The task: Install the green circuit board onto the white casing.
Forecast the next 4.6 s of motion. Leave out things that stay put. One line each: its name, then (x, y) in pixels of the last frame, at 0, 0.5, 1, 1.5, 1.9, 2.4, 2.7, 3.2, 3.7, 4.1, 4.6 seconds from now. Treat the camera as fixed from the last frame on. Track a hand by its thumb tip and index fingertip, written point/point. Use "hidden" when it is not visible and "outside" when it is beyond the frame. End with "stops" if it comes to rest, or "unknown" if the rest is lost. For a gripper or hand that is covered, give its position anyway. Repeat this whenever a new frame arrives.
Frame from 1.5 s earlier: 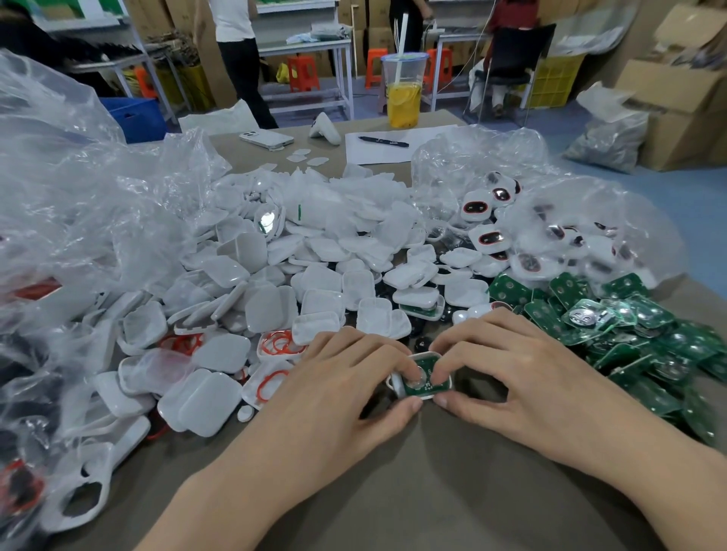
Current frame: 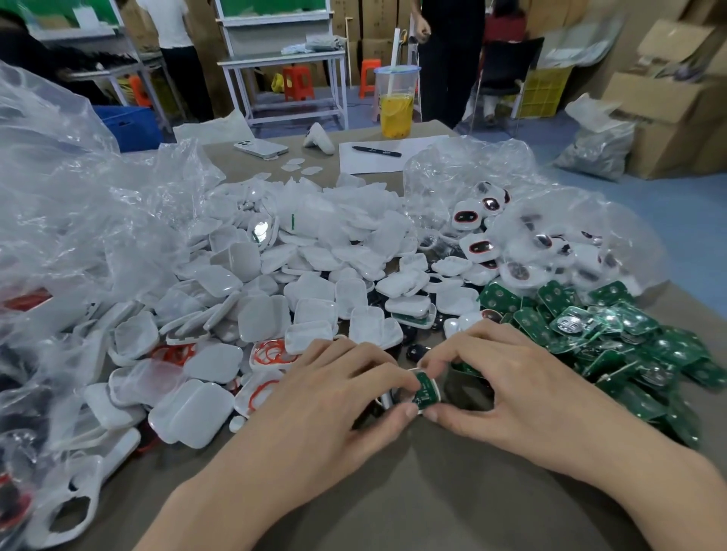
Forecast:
green circuit board: (424, 391) (431, 389) (431, 386) (425, 389) (422, 387) (412, 387) (411, 388) (407, 354) (412, 375) stops
white casing with loop: (419, 393) (431, 391) (433, 387) (424, 392) (420, 393) (408, 391) (409, 391) (405, 356) (408, 375) stops
left hand: (413, 403)/(418, 392) (416, 397)/(426, 393) (421, 406)/(434, 399) (404, 391)/(419, 394) (408, 390)/(416, 402) (403, 398)/(404, 382) (416, 422)/(410, 391) (400, 376)/(390, 354) (411, 400)/(399, 370) (411, 399)/(399, 370) (412, 402)/(399, 377)
right hand: (430, 421)/(426, 383) (430, 428)/(431, 385) (431, 425)/(437, 383) (431, 425)/(438, 384) (428, 416)/(434, 402) (427, 413)/(436, 404) (429, 412)/(436, 402) (427, 402)/(419, 321) (425, 401)/(426, 378) stops

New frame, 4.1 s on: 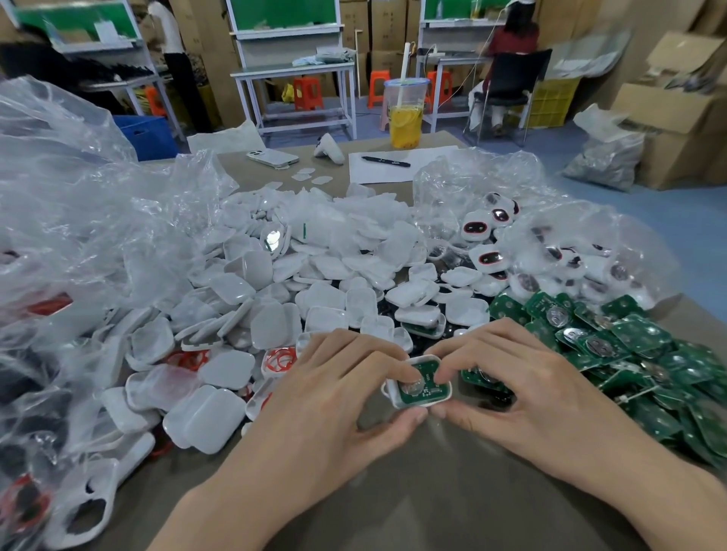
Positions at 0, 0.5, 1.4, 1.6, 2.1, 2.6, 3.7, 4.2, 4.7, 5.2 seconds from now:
green circuit board: (423, 383) (423, 385) (425, 379) (427, 378) (427, 381) (418, 404) (407, 396) (397, 392) (399, 394) (397, 403)
white casing with loop: (419, 384) (420, 386) (423, 380) (423, 379) (423, 382) (414, 405) (405, 398) (394, 393) (396, 396) (392, 402)
left hand: (422, 410)/(409, 381) (423, 413)/(410, 387) (420, 398)/(408, 379) (419, 399)/(409, 377) (419, 401)/(417, 375) (424, 429)/(422, 390) unknown
right hand: (435, 412)/(438, 387) (435, 412)/(437, 390) (439, 405)/(433, 366) (441, 407)/(431, 348) (442, 416)/(431, 341) (469, 354)/(449, 306) (401, 430)/(391, 401) (402, 435)/(377, 370) (408, 427)/(364, 343) (392, 431)/(358, 348)

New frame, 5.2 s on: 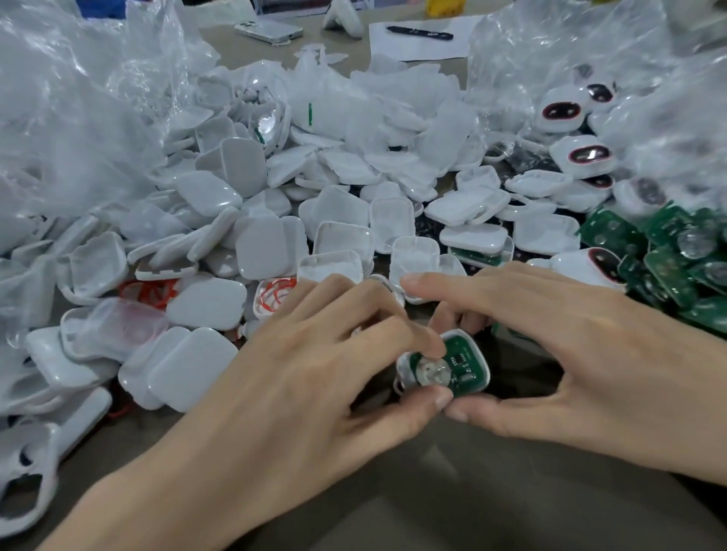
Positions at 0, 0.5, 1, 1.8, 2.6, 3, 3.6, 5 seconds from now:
green circuit board: (450, 367) (447, 369) (447, 366) (443, 365) (445, 363) (445, 363) (446, 366) (428, 353)
left hand: (442, 386)/(429, 356) (437, 388)/(425, 358) (433, 379)/(424, 355) (435, 383)/(421, 357) (440, 381)/(428, 355) (438, 380)/(427, 357) (444, 385)/(430, 363) (426, 372)/(418, 332)
right hand: (445, 409)/(394, 285) (454, 404)/(396, 289) (455, 403)/(396, 290) (453, 401)/(394, 296) (454, 402)/(398, 274) (456, 404)/(400, 273) (453, 403)/(396, 279) (450, 402)/(406, 270)

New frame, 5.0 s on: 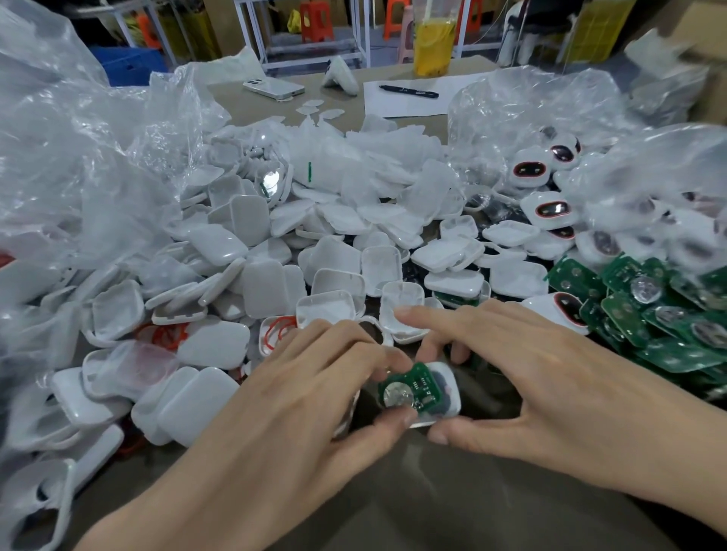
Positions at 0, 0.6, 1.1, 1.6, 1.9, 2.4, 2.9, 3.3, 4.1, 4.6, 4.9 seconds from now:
green circuit board: (411, 391) (330, 309) (338, 313) (345, 317) (382, 342) (413, 330) (402, 353) (415, 388) (430, 399) stops
white casing with loop: (432, 398) (418, 397) (407, 387) (410, 391) (416, 397) (416, 397) (416, 397) (416, 397) (432, 403) stops
left hand: (409, 409)/(403, 371) (327, 329)/(333, 294) (334, 325)/(339, 294) (339, 331)/(348, 295) (371, 361)/(373, 329) (396, 354)/(400, 331) (399, 377)/(392, 362) (413, 412)/(408, 390) (429, 418)/(422, 398) stops
right hand: (430, 437)/(390, 317) (431, 445)/(417, 392) (433, 430)/(412, 388) (442, 429)/(411, 383) (426, 382)/(396, 321) (446, 338)/(428, 321) (464, 365)/(436, 306) (439, 438)/(412, 350) (440, 443)/(435, 377) stops

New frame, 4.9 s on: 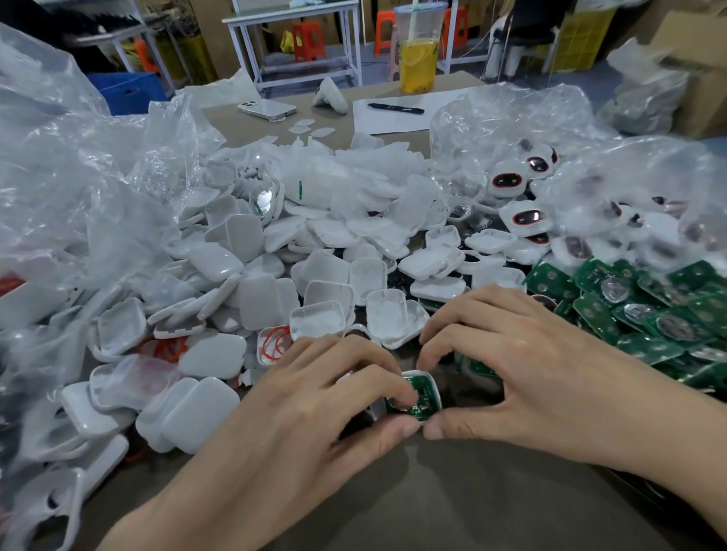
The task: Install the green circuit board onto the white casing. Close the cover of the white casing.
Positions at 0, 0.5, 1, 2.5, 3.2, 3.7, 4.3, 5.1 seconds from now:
white casing with loop: (415, 398) (416, 401) (411, 401) (403, 389) stops
left hand: (414, 414)/(406, 402) (407, 409)/(405, 412) (394, 411)/(408, 409) (338, 364)/(367, 361) (318, 353)/(350, 328) (377, 410)/(405, 402) (320, 355)/(344, 346) (288, 355)/(291, 330)
right hand: (419, 434)/(420, 381) (419, 437)/(420, 402) (420, 438)/(415, 404) (420, 426)/(387, 394) (420, 430)/(386, 375) (433, 420)/(425, 407) (446, 340)/(426, 341) (437, 267)/(442, 237)

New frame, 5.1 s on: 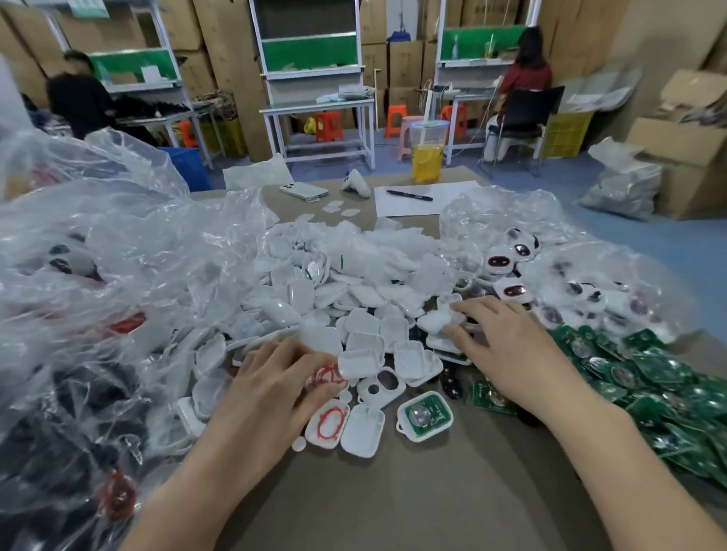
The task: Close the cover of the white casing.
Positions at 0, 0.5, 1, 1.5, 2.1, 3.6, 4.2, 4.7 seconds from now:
white casing cover: hidden hidden hidden hidden (390, 332) (399, 352) (416, 402) (424, 409)
left hand: (343, 381)/(338, 366) (326, 387)/(331, 369) (326, 369)/(327, 366) (356, 387)/(349, 365) (369, 317)/(398, 343) (394, 369)/(395, 323) (419, 425)/(412, 407) (426, 431)/(422, 414)
right hand: (446, 324)/(449, 301) (448, 324)/(445, 305) (446, 333)/(440, 320) (447, 328)/(444, 322) (407, 343)/(399, 325) (413, 340)/(404, 341) (445, 438)/(417, 354) (435, 428)/(411, 373)

